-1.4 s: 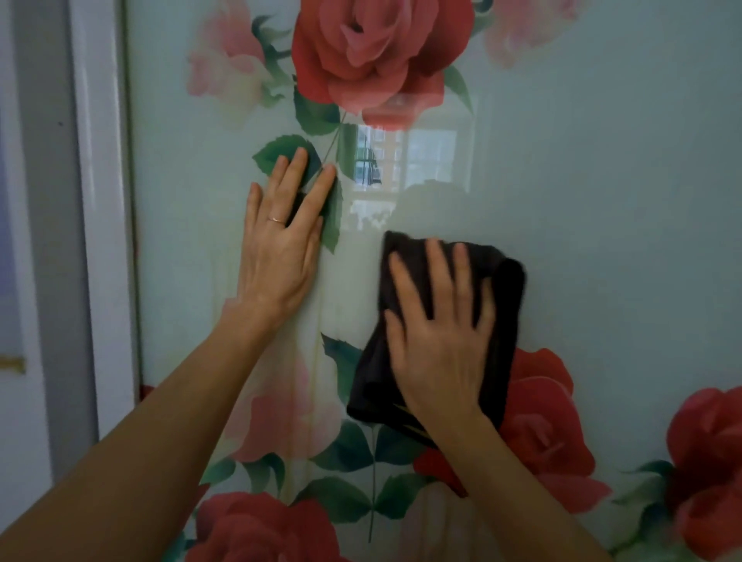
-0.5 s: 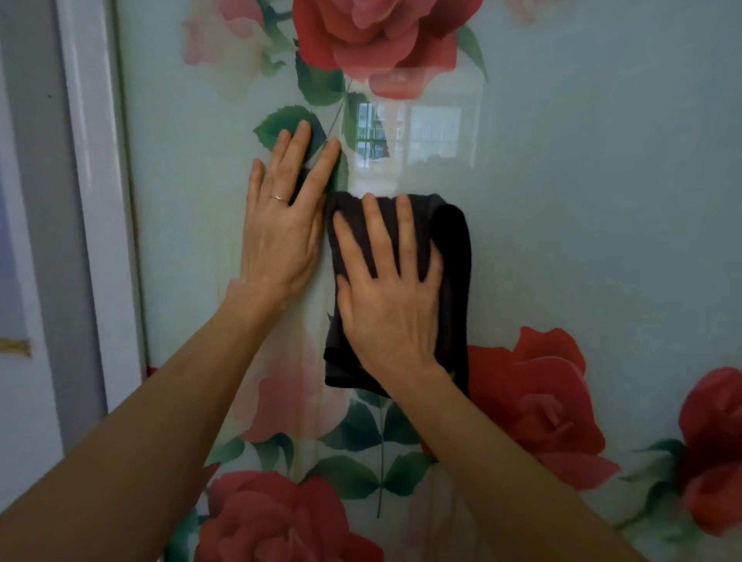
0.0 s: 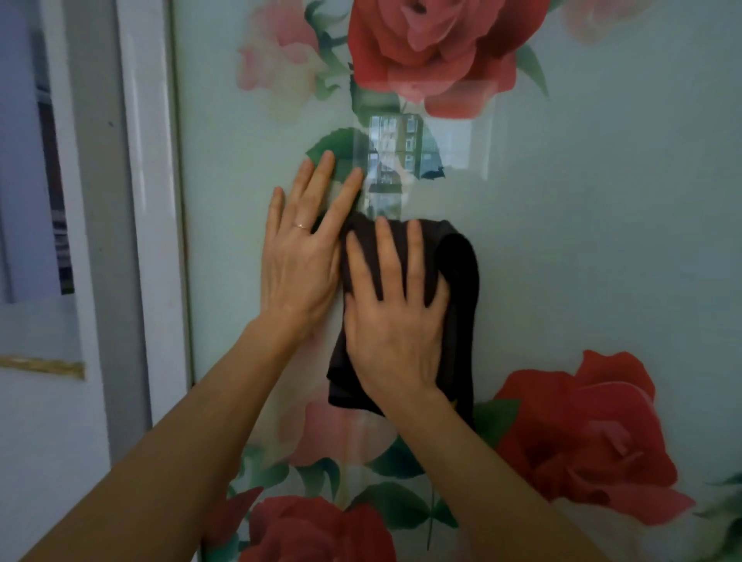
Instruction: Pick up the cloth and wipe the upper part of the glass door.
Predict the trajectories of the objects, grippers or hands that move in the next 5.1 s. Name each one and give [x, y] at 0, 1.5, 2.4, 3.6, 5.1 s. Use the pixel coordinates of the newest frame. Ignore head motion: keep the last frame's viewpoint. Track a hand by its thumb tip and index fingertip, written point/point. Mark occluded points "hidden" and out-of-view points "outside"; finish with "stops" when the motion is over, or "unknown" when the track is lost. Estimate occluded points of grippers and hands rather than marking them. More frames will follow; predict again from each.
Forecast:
dark folded cleaning cloth: [406, 319] [298, 336] [256, 343] [343, 372] [371, 378]
left hand: [341, 218]/[347, 169] [211, 249]/[197, 204] [190, 275]/[182, 235] [183, 313]/[175, 270] [194, 318]/[184, 273]
right hand: [359, 280]/[364, 231] [258, 309]/[239, 262] [216, 316]/[202, 272] [313, 339]/[312, 302] [332, 345]/[332, 306]

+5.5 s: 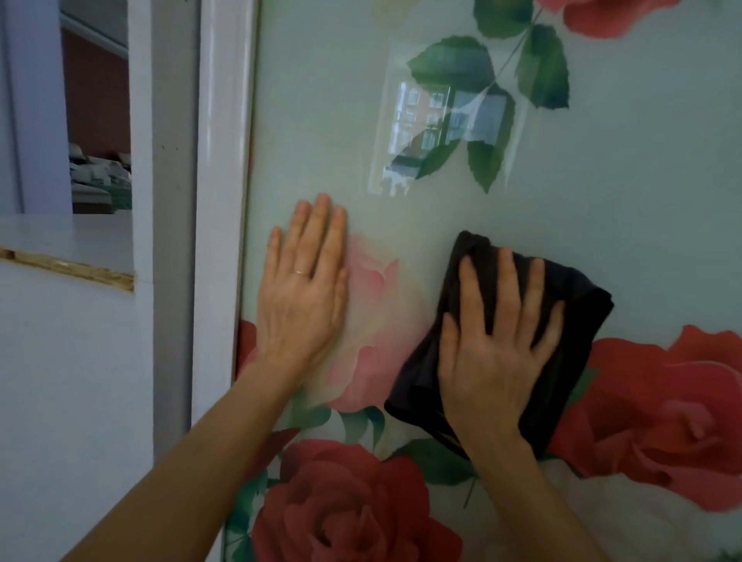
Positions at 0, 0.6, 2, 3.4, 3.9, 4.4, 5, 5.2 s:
dark folded cleaning cloth: [501, 344] [562, 364] [590, 371] [727, 397] outside outside outside outside
left hand: [337, 257]/[327, 204] [394, 275]/[386, 222] [431, 284]/[422, 229] [553, 310]/[589, 259] [554, 308]/[590, 258] [559, 311]/[589, 259] [588, 324]/[639, 268] [704, 327]/[730, 279]
right hand: [460, 302]/[481, 257] [522, 316]/[546, 271] [543, 331]/[553, 284] [700, 392]/[712, 326] outside outside outside outside

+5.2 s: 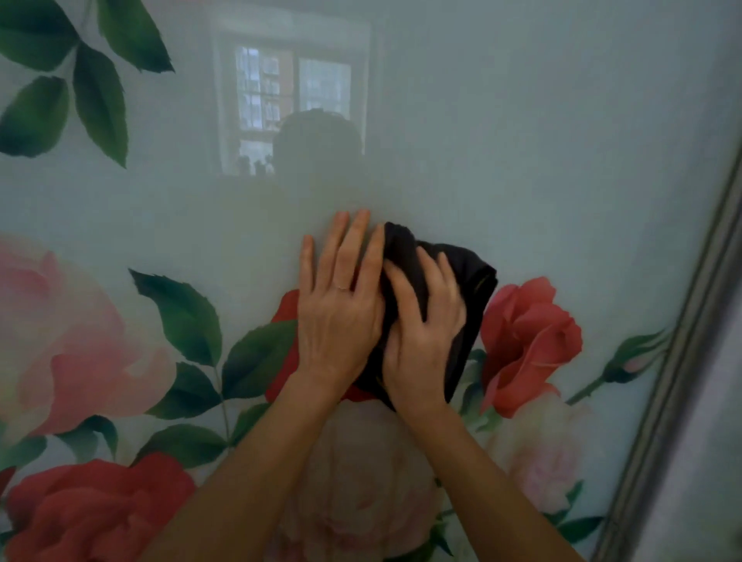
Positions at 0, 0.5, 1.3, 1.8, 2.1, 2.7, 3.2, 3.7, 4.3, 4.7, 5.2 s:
dark folded cleaning cloth: [427, 311] [447, 322] [534, 331] [564, 337] [546, 346] [556, 365] [584, 362] [622, 391] [618, 428] [629, 395] [625, 382]
left hand: [364, 264]/[368, 221] [390, 268]/[388, 224] [412, 277]/[427, 229] [458, 277]/[481, 231] [509, 285]/[516, 247] [521, 284]/[527, 248] [554, 312]/[568, 276] [575, 314]/[596, 276] [568, 314]/[595, 275] [570, 315]/[600, 277] [572, 311]/[593, 279]
right hand: [405, 299]/[397, 258] [427, 304]/[416, 265] [514, 316]/[516, 277] [540, 325]/[549, 282] [520, 335]/[523, 293] [524, 355]/[527, 314] [551, 352]/[569, 312] [590, 377]/[609, 339] [592, 409]/[612, 374] [597, 377]/[625, 338] [595, 370]/[602, 333]

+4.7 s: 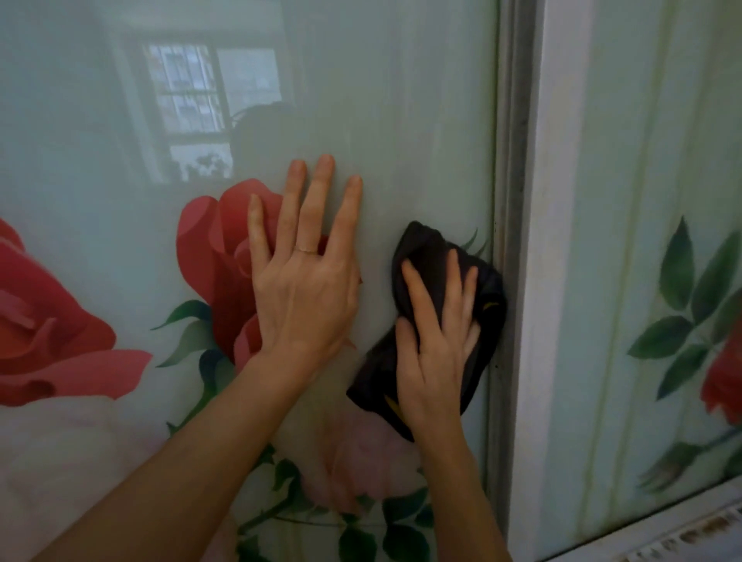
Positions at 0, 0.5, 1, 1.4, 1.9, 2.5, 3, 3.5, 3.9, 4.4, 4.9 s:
dark folded cleaning cloth: [435, 330] [429, 314] [414, 378] [367, 436] [384, 429] [369, 435] [295, 452] [278, 407] [250, 422] [203, 453] [185, 468]
left hand: [329, 236]/[340, 172] [330, 229]/[340, 177] [309, 266]/[326, 213] [306, 266]/[324, 217] [299, 267]/[322, 222] [308, 268]/[323, 224] [214, 274]/[236, 226] [137, 295]/[145, 243] [89, 300]/[86, 242] [46, 316]/[10, 252] outside
right hand: [405, 315]/[414, 256] [395, 306]/[385, 253] [388, 361]/[377, 314] [327, 422]/[321, 379] [344, 405]/[360, 363] [323, 413]/[336, 369] [241, 435]/[218, 394] [229, 382]/[211, 336] [211, 405]/[183, 362] [168, 443]/[119, 405] [136, 467]/[72, 437]

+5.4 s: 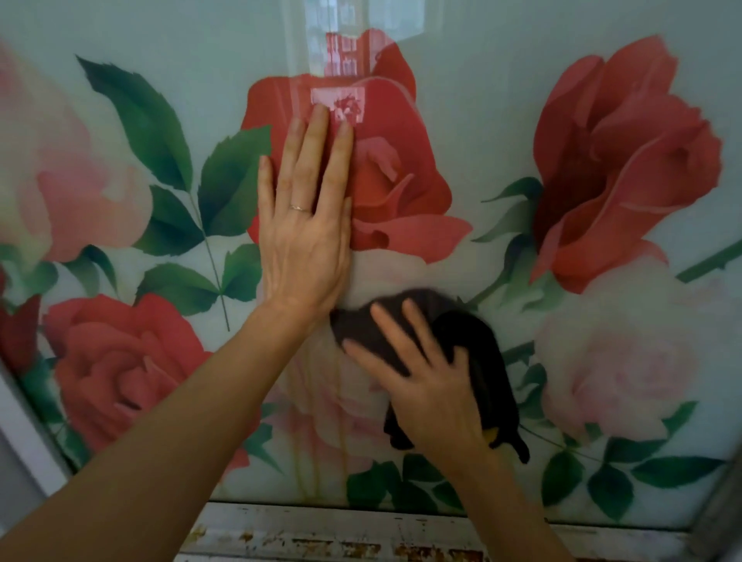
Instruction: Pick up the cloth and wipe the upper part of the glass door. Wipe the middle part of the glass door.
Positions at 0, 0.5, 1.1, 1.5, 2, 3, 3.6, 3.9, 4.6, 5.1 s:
dark folded cleaning cloth: [434, 369] [416, 305] [365, 337] [364, 267] [335, 337] [285, 304] [265, 284] [251, 375] [199, 355] [165, 364]
left hand: [329, 186]/[328, 123] [285, 214]/[289, 166] [244, 232]/[244, 188] [209, 243]/[222, 199] [214, 248]/[197, 206] [176, 267]/[154, 223] [156, 280]/[135, 236] [129, 298]/[112, 256] [77, 315]/[59, 276] [46, 322]/[33, 283]
right hand: [391, 361]/[352, 328] [369, 289]/[347, 249] [329, 331]/[293, 294] [331, 246]/[306, 206] [309, 322]/[272, 292] [250, 285]/[217, 262] [225, 255]/[199, 229] [221, 363]/[179, 348] [171, 344]/[124, 329] [127, 356]/[94, 337]

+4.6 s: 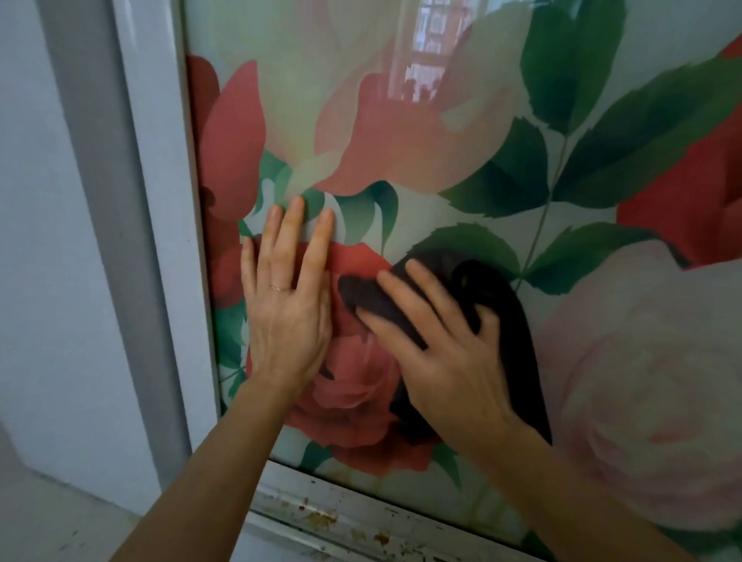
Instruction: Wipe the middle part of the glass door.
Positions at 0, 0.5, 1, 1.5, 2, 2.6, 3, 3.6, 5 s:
dark folded cleaning cloth: [454, 343] [402, 342] [377, 272] [320, 266] [378, 355] [472, 382] [442, 365] [509, 384] outside
left hand: [316, 260]/[316, 209] [283, 259]/[277, 211] [260, 270]/[245, 221] [238, 274]/[217, 231] [242, 292]/[242, 245] [312, 304]/[294, 258] [360, 321]/[347, 271] [419, 332]/[414, 283] [602, 391]/[602, 337]
right hand: [410, 319]/[369, 289] [357, 320]/[324, 289] [332, 248]/[306, 210] [279, 245]/[251, 201] [338, 349]/[326, 298] [422, 360]/[415, 318] [402, 342]/[386, 304] [467, 363]/[454, 324] [737, 436]/outside

